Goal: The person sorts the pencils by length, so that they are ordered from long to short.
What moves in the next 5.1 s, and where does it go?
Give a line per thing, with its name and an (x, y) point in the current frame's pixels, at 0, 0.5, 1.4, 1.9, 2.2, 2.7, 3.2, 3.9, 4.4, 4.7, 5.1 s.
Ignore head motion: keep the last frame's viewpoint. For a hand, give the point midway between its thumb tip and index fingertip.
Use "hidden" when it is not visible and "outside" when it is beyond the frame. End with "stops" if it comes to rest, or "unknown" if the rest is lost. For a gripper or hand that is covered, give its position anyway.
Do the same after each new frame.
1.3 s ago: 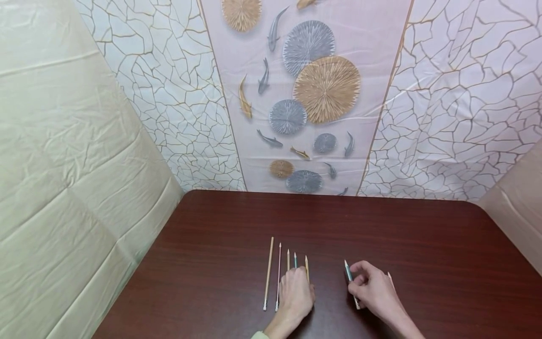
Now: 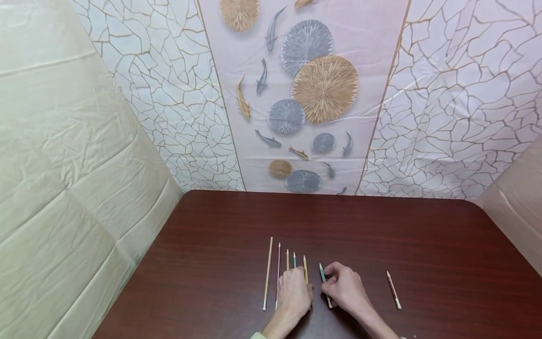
short teal pencil: (325, 285) (320, 286) (315, 287) stops
left hand: (313, 281) (313, 281) (312, 282) (313, 280) (312, 280) (310, 273) (308, 270) (306, 272) (304, 274) (301, 274) (296, 275)
right hand: (330, 280) (325, 279) (322, 280) (322, 280) (322, 280) (324, 281) (338, 277) (376, 274) (396, 277) stops

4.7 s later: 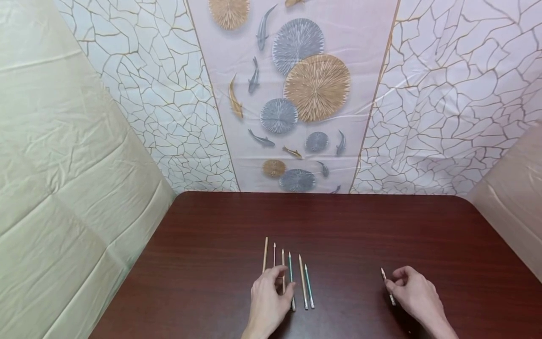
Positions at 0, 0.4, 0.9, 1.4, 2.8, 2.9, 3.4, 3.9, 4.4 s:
short pink pencil: (388, 286) (388, 286) (388, 287) (387, 287) (352, 283) (348, 284) (333, 286) (324, 285) (320, 287)
right hand: (392, 276) (391, 275) (387, 275) (387, 276) (354, 276) (350, 276) (336, 278) (327, 278) (323, 279)

